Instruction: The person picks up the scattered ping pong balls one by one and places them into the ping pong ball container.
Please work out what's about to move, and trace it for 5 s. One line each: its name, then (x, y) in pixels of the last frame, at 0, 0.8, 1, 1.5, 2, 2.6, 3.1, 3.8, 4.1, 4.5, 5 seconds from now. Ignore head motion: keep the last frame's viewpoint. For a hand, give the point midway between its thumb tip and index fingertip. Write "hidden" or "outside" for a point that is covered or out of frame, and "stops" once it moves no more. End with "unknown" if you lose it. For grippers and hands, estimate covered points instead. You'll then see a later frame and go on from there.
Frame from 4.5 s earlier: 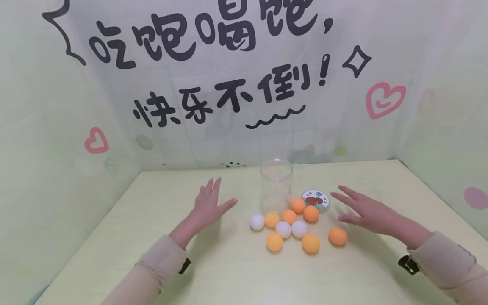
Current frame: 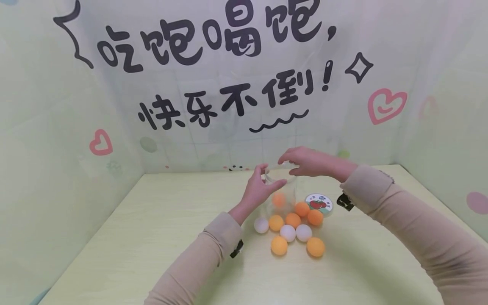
orange ping pong ball: (315, 218) (315, 218) (314, 219) (316, 219) (319, 215) (315, 190) (312, 175) (302, 164) (294, 164) (286, 169) (272, 205)
right hand: (279, 169) (307, 210) (307, 218) (305, 219) (308, 215) (306, 193) (303, 177) (292, 165) (284, 165) (276, 171) (279, 171)

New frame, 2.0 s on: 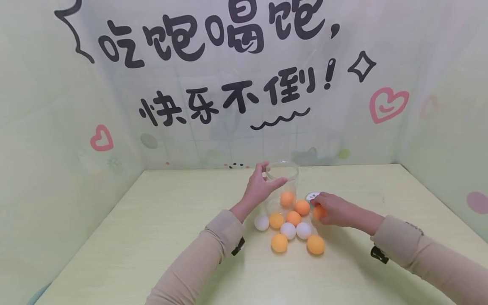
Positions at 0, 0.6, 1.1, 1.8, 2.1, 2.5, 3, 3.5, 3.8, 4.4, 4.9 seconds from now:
orange ping pong ball: (320, 212) (317, 187) (315, 171) (305, 160) (297, 161) (288, 165) (275, 202) stops
right hand: (310, 211) (307, 190) (305, 174) (294, 162) (287, 162) (278, 168) (281, 168) (299, 176) (301, 201) (299, 213) (300, 213)

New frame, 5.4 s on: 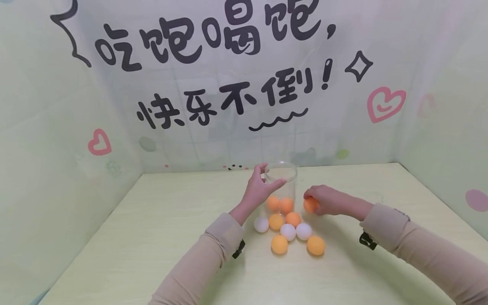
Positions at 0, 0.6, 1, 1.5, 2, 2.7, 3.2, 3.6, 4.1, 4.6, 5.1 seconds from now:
orange ping pong ball: (311, 204) (313, 186) (311, 176) (305, 165) (295, 166) (289, 169) (282, 193) stops
right hand: (303, 205) (305, 188) (303, 178) (297, 167) (287, 167) (281, 170) (285, 170) (299, 182) (310, 221) (306, 244) (303, 248)

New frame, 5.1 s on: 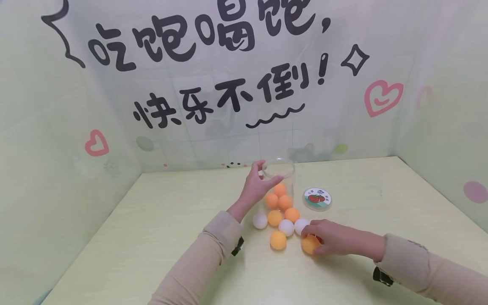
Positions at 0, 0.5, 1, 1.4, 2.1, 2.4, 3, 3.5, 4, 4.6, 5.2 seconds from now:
yellow-orange ping pong ball: (310, 245) (311, 244) (310, 234) (308, 224) (305, 205) (305, 196) (302, 178) (295, 168) (290, 161) (284, 165) (272, 192)
right hand: (301, 245) (302, 245) (300, 235) (300, 224) (297, 207) (296, 199) (293, 181) (287, 171) (281, 162) (274, 167) (274, 167)

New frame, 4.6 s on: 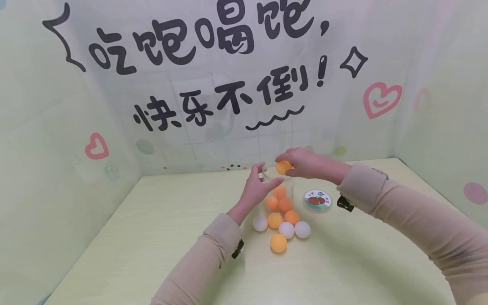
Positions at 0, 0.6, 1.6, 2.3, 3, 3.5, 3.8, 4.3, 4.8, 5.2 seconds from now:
yellow-orange ping pong ball: (284, 167) (272, 194) stops
white ping pong ball: (303, 230) (303, 230) (303, 230) (302, 230) (303, 232) (303, 226) (305, 219) (304, 206) (302, 195) (299, 185)
right hand: (274, 168) (274, 169) (291, 197) (293, 231) (294, 234) (296, 226) (296, 221) (295, 208) (292, 197) (290, 188)

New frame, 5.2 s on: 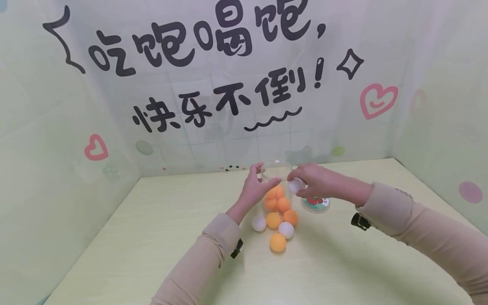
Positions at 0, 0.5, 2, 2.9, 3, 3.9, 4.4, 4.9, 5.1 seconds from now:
white ping pong ball: (297, 185) (294, 172) (285, 192) stops
right hand: (287, 187) (285, 174) (274, 169) (285, 202) (281, 215) (270, 248) (267, 253) (270, 248) (275, 238)

